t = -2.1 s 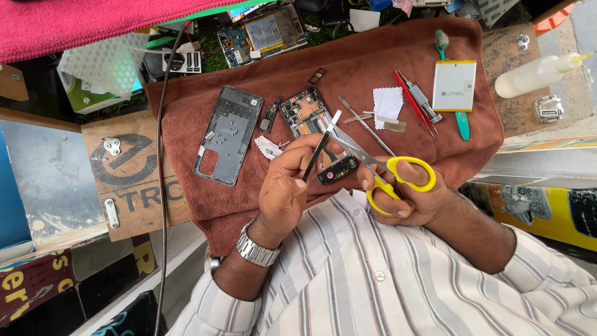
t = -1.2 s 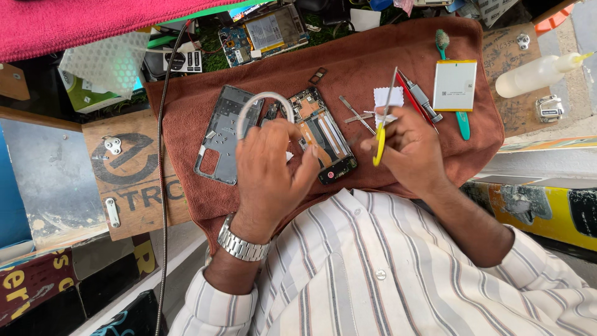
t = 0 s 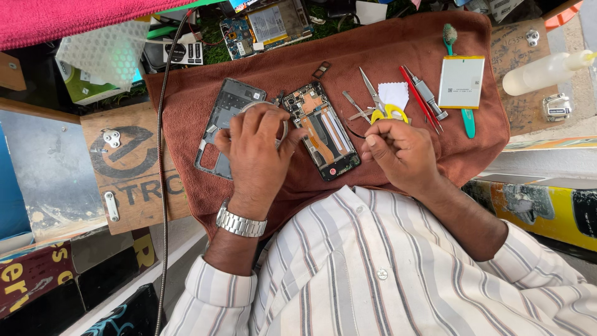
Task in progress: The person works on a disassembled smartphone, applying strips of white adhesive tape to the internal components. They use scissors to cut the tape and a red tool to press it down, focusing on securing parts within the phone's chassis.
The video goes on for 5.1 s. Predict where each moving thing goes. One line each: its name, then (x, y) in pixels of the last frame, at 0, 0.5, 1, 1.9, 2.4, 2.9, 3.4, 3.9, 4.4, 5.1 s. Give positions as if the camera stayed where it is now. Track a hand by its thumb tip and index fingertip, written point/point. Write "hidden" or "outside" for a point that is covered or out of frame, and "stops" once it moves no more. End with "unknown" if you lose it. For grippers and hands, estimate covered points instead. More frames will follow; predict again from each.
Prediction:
white adhesive tape strip: (355, 133) (329, 129) (327, 131) (330, 129) (330, 129) (329, 129) (327, 129) stops
left hand: (305, 131)/(285, 115) (311, 123)/(306, 116) (314, 124)/(309, 122) (323, 117)/(314, 109) (322, 117)/(313, 107) (319, 120)/(311, 110) (313, 123)/(308, 106) (313, 123)/(308, 110) (313, 120)/(309, 106) (313, 118)/(310, 108)
right hand: (368, 142)/(366, 139) (347, 165)/(341, 152) (347, 168)/(340, 155) (345, 167)/(341, 158) (342, 168)/(340, 159) (343, 168)/(339, 159) (343, 169)/(337, 155) (343, 169)/(337, 157) (343, 172)/(338, 161) (338, 164)/(337, 159)

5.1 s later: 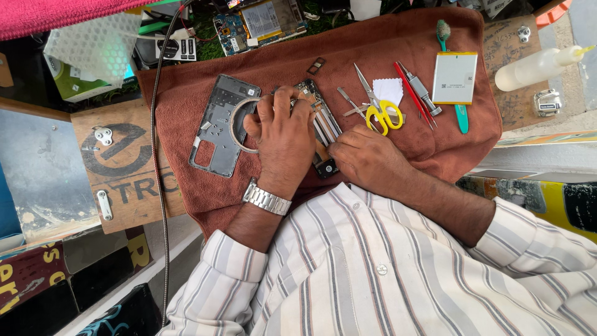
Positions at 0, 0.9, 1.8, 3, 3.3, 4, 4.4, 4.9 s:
thin white tape roll: (256, 125) (255, 126) (256, 123) (334, 156) (335, 137) (345, 143) (354, 116) (330, 135)
white adhesive tape strip: (322, 128) (323, 140) hidden (321, 128) stops
left hand: (311, 115)/(307, 105) (304, 118)/(304, 111) (282, 149)/(270, 123) (314, 153)/(319, 138) (334, 154)/(324, 142) (292, 137)/(293, 140) (304, 144)/(309, 149) (298, 148)/(303, 145)
right hand: (336, 162)/(335, 156) (327, 136)/(316, 130) (321, 128)/(314, 120) (357, 152)/(353, 138) (357, 153)/(356, 139) (381, 146)/(378, 137) (386, 130)/(376, 125) (382, 117)/(390, 93)

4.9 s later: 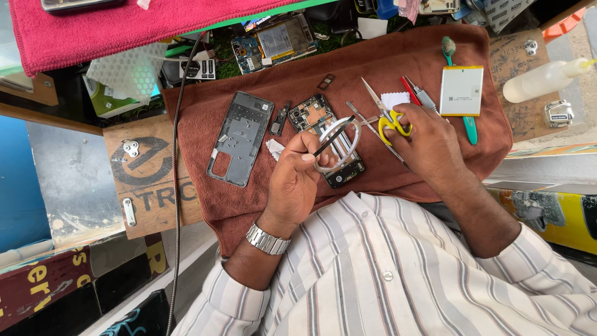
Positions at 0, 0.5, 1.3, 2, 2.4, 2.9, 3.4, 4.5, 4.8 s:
yellow-handled scissors: (385, 115) (407, 104) (387, 169) (387, 165) (378, 167) (415, 147) (385, 162) (374, 177) (375, 177)
thin white tape roll: (337, 146) (335, 146) (336, 148) (350, 163) (360, 148) (365, 140) (325, 139) (326, 141) (330, 147)
white adhesive tape strip: hidden hidden (325, 141) (357, 172) (381, 184) (296, 118) (257, 123) (282, 136) (298, 146)
left hand: (307, 158)/(311, 156) (306, 152)/(309, 152) (297, 161)/(304, 158) (353, 169)/(334, 158) (353, 168)/(342, 160) (307, 138)/(321, 141) (274, 137)/(286, 142) (286, 146)/(297, 143) (295, 149)/(305, 148)
right hand: (389, 128)/(396, 106) (402, 125)/(402, 107) (415, 168)/(379, 183) (368, 173)/(372, 169) (362, 180)/(368, 173) (401, 151)/(395, 152) (392, 164)/(367, 169) (387, 182)/(355, 198) (384, 180)/(354, 198)

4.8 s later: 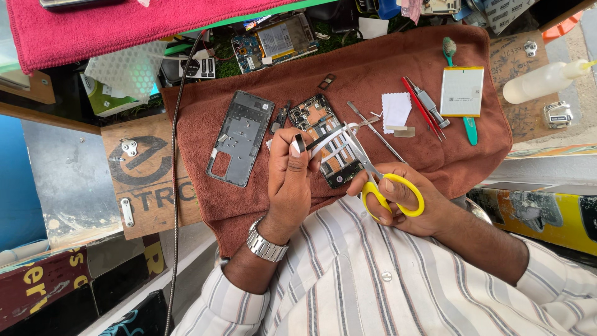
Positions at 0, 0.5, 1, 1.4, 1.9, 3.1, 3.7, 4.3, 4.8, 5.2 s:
yellow-handled scissors: (376, 175) (397, 155) (424, 117) (404, 118) stops
thin white tape roll: (331, 145) (330, 145) (335, 156) (339, 161) (323, 158) (389, 114) stops
white adhesive tape strip: (299, 144) (293, 138) (269, 128) (282, 121) (262, 105) (281, 143) (328, 174) (325, 175) (329, 164) (333, 163)
white adhesive tape strip: (325, 136) (318, 133) (311, 131) (319, 132) (303, 124) (350, 132) (316, 145) (310, 147) hidden hidden
left hand: (296, 147)/(307, 145) (291, 145)/(301, 147) (274, 141)/(292, 144) (283, 139)/(299, 142) (264, 128)/(281, 132) (288, 146)/(305, 128) (313, 155)/(306, 133) (313, 156)/(305, 137) (313, 148)/(303, 141) (315, 148)/(302, 141)
right hand: (386, 178)/(355, 196) (391, 171)/(371, 160) (409, 131)/(431, 113) (384, 148)/(393, 118) (363, 152)/(372, 129) (368, 139)/(367, 137) (331, 160)/(333, 155) (323, 165)/(321, 156) (336, 170)/(325, 160) (332, 167)/(323, 160)

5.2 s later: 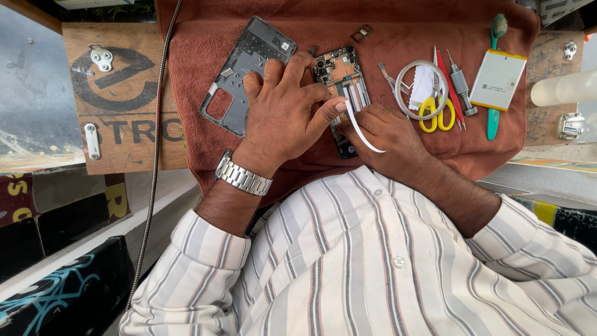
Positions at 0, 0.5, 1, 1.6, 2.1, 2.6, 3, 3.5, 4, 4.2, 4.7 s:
white adhesive tape strip: (358, 130) (359, 128) (350, 133) (344, 119) (343, 112) (348, 112) (347, 117) (350, 115) (352, 112) (348, 111) (347, 113)
left hand: (347, 108)/(325, 99) (346, 107)/(325, 98) (341, 110)/(328, 99) (331, 92)/(326, 78) (328, 90)/(326, 70) (330, 91)/(328, 78) (331, 92)/(330, 79) (334, 95)/(329, 80) (318, 90)/(320, 75) (329, 95)/(327, 86) (344, 95)/(337, 89)
right hand: (351, 135)/(345, 125) (345, 145)/(344, 132) (353, 145)/(343, 125) (348, 133)/(335, 98) (369, 127)/(360, 97) (381, 134)/(377, 117) (378, 141)/(376, 126) (380, 136)/(380, 129) (374, 139)/(379, 135) (366, 140)/(369, 136) (361, 144)/(361, 136)

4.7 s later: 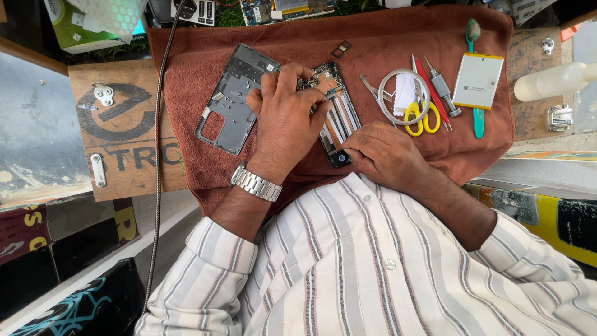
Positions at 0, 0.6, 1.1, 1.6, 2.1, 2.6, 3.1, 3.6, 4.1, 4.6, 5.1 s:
thin white tape roll: (404, 97) (404, 97) (404, 97) (404, 97) (404, 97) (404, 97) (412, 89) (416, 98) stops
open smartphone chassis: (336, 115) (336, 115) (336, 115) (336, 115) (336, 115) (332, 118) (348, 107) (353, 107) (348, 113) (340, 140) (355, 117)
red tweezers: (433, 94) (433, 94) (433, 94) (433, 94) (433, 94) (433, 94) (433, 94) (433, 94) (433, 91) (497, 112) (535, 134)
white adhesive tape strip: (334, 124) (333, 125) (333, 124) (331, 124) (332, 119) (341, 117) (349, 114) stops
left hand: (328, 108)/(321, 103) (330, 110)/(322, 96) (329, 111)/(320, 99) (326, 105)/(316, 98) (310, 101)/(307, 70) (305, 101)/(303, 70) (334, 117)/(307, 69) (340, 124)/(307, 68) (342, 128)/(308, 78) (329, 134)/(319, 96) (339, 118)/(324, 86)
right hand: (348, 153)/(347, 146) (346, 153)/(343, 145) (348, 152)/(343, 147) (355, 158)/(342, 149) (347, 153)/(339, 141) (338, 123)/(329, 113) (399, 83)/(394, 74) (451, 114)/(456, 99) (437, 125)/(452, 94) (497, 138)/(511, 124) (510, 113)/(527, 118)

